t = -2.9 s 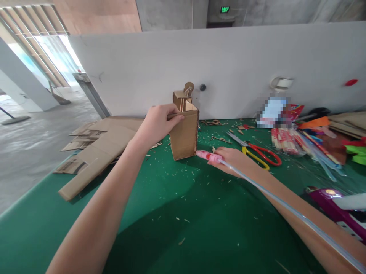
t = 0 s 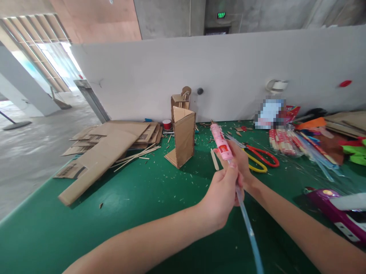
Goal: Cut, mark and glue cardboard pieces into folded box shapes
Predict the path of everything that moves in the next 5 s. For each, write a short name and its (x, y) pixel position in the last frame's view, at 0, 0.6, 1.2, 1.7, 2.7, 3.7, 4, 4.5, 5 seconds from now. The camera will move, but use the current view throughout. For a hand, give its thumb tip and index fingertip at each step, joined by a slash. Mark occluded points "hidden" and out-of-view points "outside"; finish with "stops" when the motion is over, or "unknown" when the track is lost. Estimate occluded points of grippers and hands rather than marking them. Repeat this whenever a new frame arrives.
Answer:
pink hot glue gun: (221, 144) (220, 143) (219, 136) (218, 130) (213, 138) (211, 147) (211, 148) (211, 149) (210, 151)
left hand: (237, 160)/(239, 184) (231, 160)/(227, 180) (220, 139)/(206, 152) (182, 125)/(179, 132) (179, 125)/(173, 134) stops

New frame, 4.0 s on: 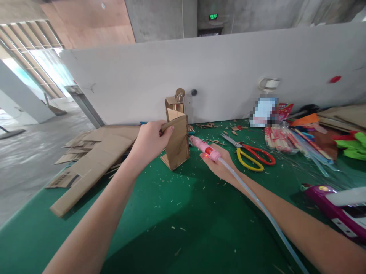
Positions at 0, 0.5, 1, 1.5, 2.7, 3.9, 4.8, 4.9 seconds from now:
pink hot glue gun: (206, 150) (206, 151) (205, 153) (205, 155) (203, 161) (203, 166) (205, 155) (206, 154)
right hand: (202, 153)/(210, 158) (203, 155)/(211, 160) (203, 157)/(211, 163) (203, 159)/(210, 163) (203, 165)/(208, 165) (202, 169)/(210, 171) (203, 159)/(208, 164) (202, 159)/(207, 165)

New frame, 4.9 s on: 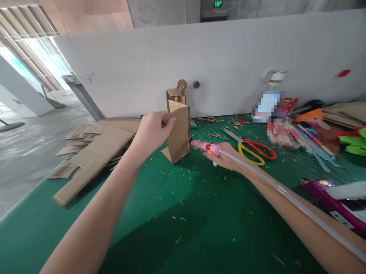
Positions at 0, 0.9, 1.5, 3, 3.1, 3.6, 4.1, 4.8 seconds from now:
pink hot glue gun: (207, 148) (207, 128) hidden (220, 127) stops
left hand: (174, 121)/(169, 129) (172, 121)/(166, 129) (173, 120)/(167, 129) (176, 138)/(178, 139) (175, 138)/(178, 139) (175, 138)/(177, 139) (175, 138)/(177, 138) (181, 130)/(177, 126)
right hand: (204, 153)/(208, 158) (206, 133)/(207, 134) unknown

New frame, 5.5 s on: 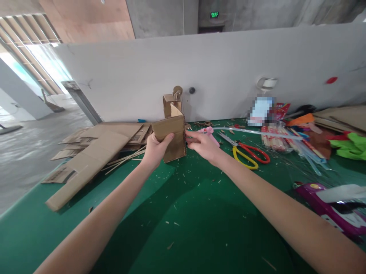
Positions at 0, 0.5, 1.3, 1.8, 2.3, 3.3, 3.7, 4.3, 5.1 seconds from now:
folded cardboard box corner: (172, 137) (171, 139) (173, 139) (172, 140) (172, 140) (172, 139) (172, 138) (173, 132) (179, 139)
left hand: (173, 135)/(172, 132) (171, 133)/(169, 128) (175, 144)/(173, 138) (175, 149)/(176, 145) (175, 149)/(177, 145) (177, 151)/(177, 143) (178, 151)/(177, 145) (192, 166)/(188, 147) (169, 145)/(170, 135)
right hand: (189, 146)/(178, 131) (191, 137)/(181, 121) (193, 149)/(182, 142) (192, 159)/(182, 160) (193, 159)/(183, 160) (189, 156)/(186, 158) (189, 156)/(186, 158) (180, 147)/(190, 154) (193, 148)/(202, 156)

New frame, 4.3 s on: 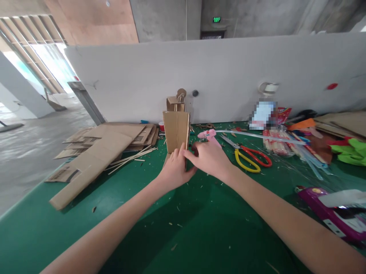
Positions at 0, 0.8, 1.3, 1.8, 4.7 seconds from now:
folded cardboard box corner: (177, 134) (183, 141) stops
left hand: (196, 168)/(192, 148) (174, 147)/(174, 136) (172, 145)/(175, 140) (170, 152)/(172, 143) (144, 151)/(143, 154)
right hand: (185, 149)/(194, 156) (196, 150)/(205, 158) (197, 148)/(203, 156) (198, 156)/(208, 164) outside/(187, 264)

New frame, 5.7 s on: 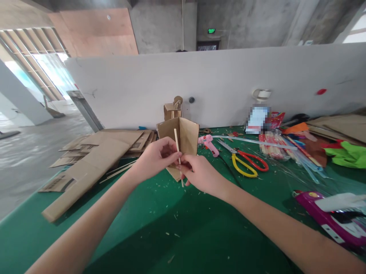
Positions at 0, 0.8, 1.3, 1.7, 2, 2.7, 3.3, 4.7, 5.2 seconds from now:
folded cardboard box corner: (184, 140) (182, 145) (184, 144) (183, 142) (184, 142) (168, 145) (168, 138) stops
thin wooden stick: (179, 155) (183, 148) (181, 148) (178, 144) (177, 143) (193, 98) (173, 173) (130, 180) (130, 180)
left hand: (181, 152)/(176, 153) (166, 145)/(169, 132) (169, 143)/(174, 131) (168, 143)/(173, 129) (168, 143)/(171, 128) (150, 135)/(149, 123) (153, 138)/(147, 115) unknown
right hand: (178, 166)/(178, 170) (181, 156)/(178, 156) (180, 155)/(178, 158) (178, 152)/(177, 157) (178, 152)/(177, 156) (199, 116)/(193, 121) (184, 169)/(185, 176) (175, 176)/(172, 165) (180, 175)/(178, 163)

